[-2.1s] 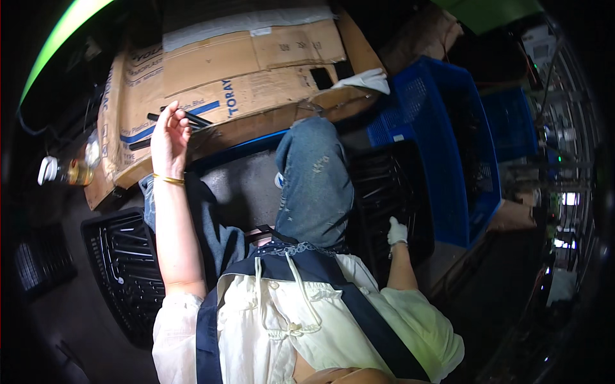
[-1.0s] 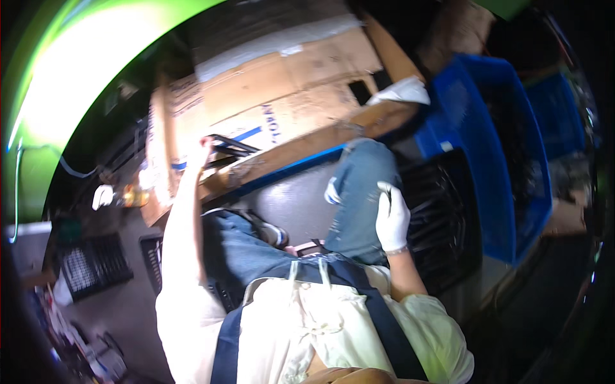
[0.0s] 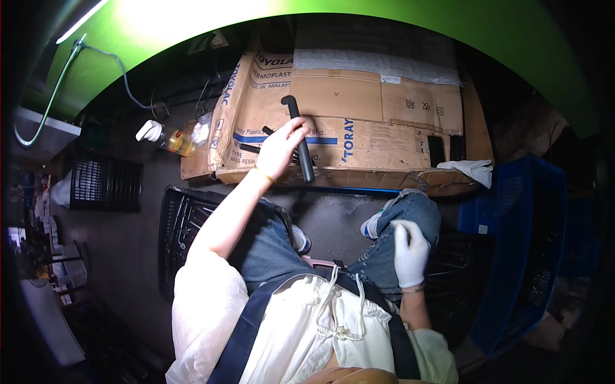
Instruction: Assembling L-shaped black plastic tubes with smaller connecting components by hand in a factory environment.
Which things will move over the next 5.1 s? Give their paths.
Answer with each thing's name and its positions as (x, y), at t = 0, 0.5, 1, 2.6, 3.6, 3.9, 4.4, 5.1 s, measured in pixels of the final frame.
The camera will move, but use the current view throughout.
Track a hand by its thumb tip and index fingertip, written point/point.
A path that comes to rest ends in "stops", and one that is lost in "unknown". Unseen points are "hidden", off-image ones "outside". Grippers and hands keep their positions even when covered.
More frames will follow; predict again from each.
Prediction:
black L-shaped plastic tube: (300, 137) (278, 189) (263, 198) (270, 205) (272, 209) (288, 223) (265, 221) (274, 229)
small black trimming tool: (385, 246) (359, 241) (329, 235) (305, 243) (317, 237) (323, 226) (333, 210) (302, 249)
left hand: (299, 140)/(305, 126) (288, 186)/(287, 166) (303, 210)/(307, 195) (300, 243)/(296, 214) (296, 237)/(305, 222) (303, 240)/(325, 241) (289, 231)/(303, 213) (281, 230)/(307, 220)
right hand: (398, 225)/(395, 222) (309, 224)/(304, 227) (330, 228)/(326, 237) (305, 246)/(312, 248) (313, 237)/(318, 233) (313, 208)/(318, 212) (331, 220)/(329, 210) (304, 254)/(310, 255)

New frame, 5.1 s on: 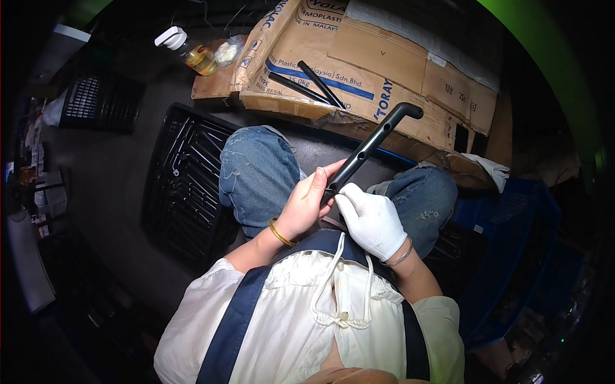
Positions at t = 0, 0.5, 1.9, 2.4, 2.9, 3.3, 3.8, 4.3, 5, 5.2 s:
black L-shaped plastic tube: (363, 154) (369, 164) (360, 159) (347, 202) (334, 189) (325, 188) (327, 191) (327, 192) (325, 187) (322, 182)
small black trimming tool: (337, 193) (338, 198) hidden hidden (359, 170) (347, 201) (348, 202) (380, 177) (350, 185) (330, 199)
left hand: (320, 167)/(344, 164) (325, 169)/(351, 174) (325, 177)/(343, 174) (343, 199)/(358, 203) (332, 192)/(341, 185) (330, 191)/(337, 186) (331, 196)/(336, 190) (328, 196)/(335, 185) (318, 196)/(320, 187) (320, 200)/(318, 188)
right hand: (340, 199)/(343, 202) (342, 203)/(343, 204) (388, 163)/(384, 159) (400, 153)/(393, 149) (354, 172)/(341, 176) (344, 203)/(344, 197) (345, 206)/(344, 197) (378, 181)/(378, 182) (347, 194)/(344, 188) (335, 207)/(333, 200)

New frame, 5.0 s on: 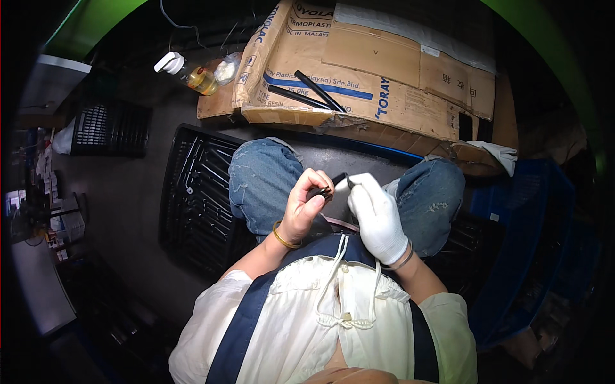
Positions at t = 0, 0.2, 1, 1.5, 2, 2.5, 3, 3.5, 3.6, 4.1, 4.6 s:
black L-shaped plastic tube: (327, 189) (323, 185) (318, 190) (318, 188) (302, 191) (332, 177) (481, 210) hidden hidden hidden hidden
black L-shaped plastic tube: (319, 91) (319, 91) (319, 91) (319, 91) (319, 91) (319, 91) (319, 91) (319, 91) (319, 91) (317, 98) (358, 75)
small black trimming tool: (350, 184) (332, 200) (330, 201) (350, 177) hidden hidden hidden hidden hidden hidden hidden
left hand: (321, 199)/(323, 190) (323, 203)/(321, 192) (324, 203)/(320, 194) (298, 202)/(308, 191) (265, 143)/(290, 146) (312, 160)/(336, 162) (374, 180)/(384, 179) (323, 112)/(320, 105) (313, 92)/(311, 85) (318, 91)/(321, 89) (344, 97)/(346, 94)
right hand: (348, 194)/(345, 189) (337, 207)/(335, 202) (332, 208)/(333, 208) (335, 186)/(335, 178) (317, 214)/(324, 204) (334, 214)/(344, 217) (472, 208)/(458, 213) (449, 262)/(440, 272) (452, 264)/(444, 271) (461, 273)/(460, 275) (454, 167)/(452, 159)

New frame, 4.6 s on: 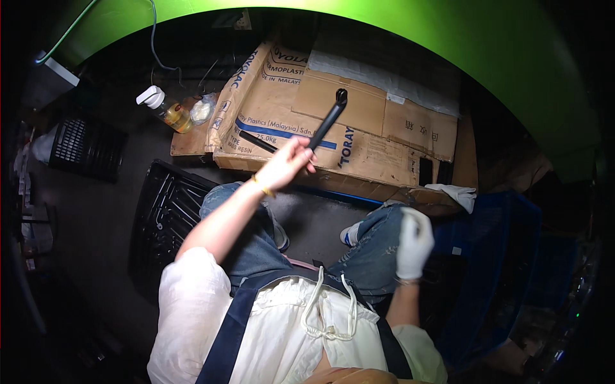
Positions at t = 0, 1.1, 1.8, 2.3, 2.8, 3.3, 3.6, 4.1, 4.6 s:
black L-shaped plastic tube: (323, 130) (332, 201) (338, 206) (342, 214) (325, 203) (324, 204) (323, 202) (335, 204) (307, 201)
small black trimming tool: hidden (313, 246) (306, 246) (306, 251) (303, 248) (300, 248) (301, 245) hidden hidden
left hand: (309, 151)/(311, 148) (291, 220)/(313, 213) (295, 228)/(316, 220) (296, 228)/(320, 223) (287, 224)/(309, 215) (287, 225)/(307, 218) (288, 226)/(306, 218) (310, 250)/(306, 229) (297, 239)/(304, 217)
right hand: (409, 214)/(408, 207) (320, 253)/(322, 252) (311, 253)/(312, 252) (314, 254)/(318, 255) (304, 254)/(308, 253) (301, 255)/(306, 255) (302, 253)/(306, 253) (311, 223)/(316, 220) (328, 237)/(324, 239)

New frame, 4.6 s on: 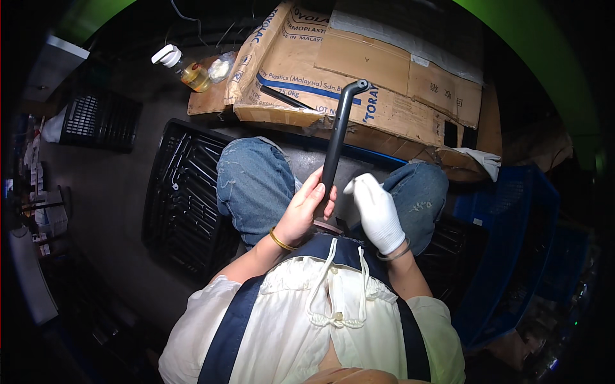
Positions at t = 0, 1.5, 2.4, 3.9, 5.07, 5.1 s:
black L-shaped plastic tube: (334, 149) (337, 148) (322, 189) (318, 188) (324, 189) (324, 190)
small black trimming tool: hidden (333, 195) (349, 182) (345, 183) (356, 179) (352, 180)
left hand: (324, 187)/(330, 166) (327, 195)/(322, 163) (325, 192)/(334, 187) (315, 186)/(318, 185) (301, 192)/(307, 189) (302, 193)/(309, 190)
right hand: (358, 186)/(352, 188) (333, 202)/(341, 207) (351, 187)/(346, 187) (331, 192)/(333, 183) (343, 181)/(341, 181) (336, 182)/(335, 180)

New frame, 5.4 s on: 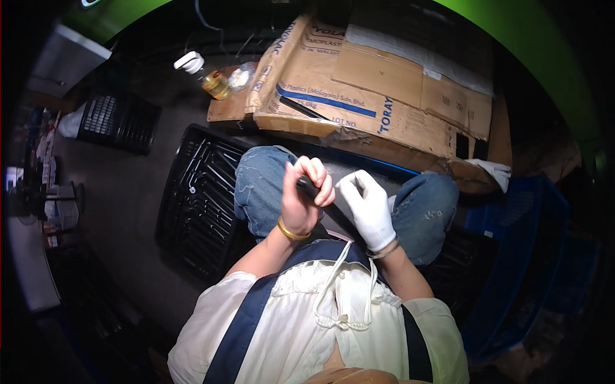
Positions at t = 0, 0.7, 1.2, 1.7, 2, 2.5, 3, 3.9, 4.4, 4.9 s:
black L-shaped plastic tube: (329, 207) (309, 194) (202, 164) (219, 189) hidden hidden hidden hidden hidden hidden
black L-shaped plastic tube: (306, 110) (306, 110) (306, 110) (306, 110) (306, 110) (309, 115) (325, 100) (395, 170) (372, 160) (396, 167)
small black trimming tool: (359, 188) hidden hidden hidden hidden (463, 203) (465, 202) (413, 198) (375, 196) (385, 201)
left hand: (286, 163)/(313, 178) (268, 135)/(290, 133) (191, 154)/(195, 152) (222, 188)/(218, 191) (219, 189)/(207, 190) (303, 107)/(308, 102) (318, 106)/(312, 101) (373, 213)/(381, 188) (351, 192)/(355, 173) (373, 195)/(379, 179)
right hand: (340, 184)/(340, 187) (333, 241)/(336, 242) (344, 210)/(337, 207) (345, 210)/(340, 209) (361, 203)/(354, 201) (457, 195)/(450, 194) (459, 195)/(451, 195) (400, 149)/(399, 164) (376, 206)/(374, 197) (383, 211)/(387, 208)

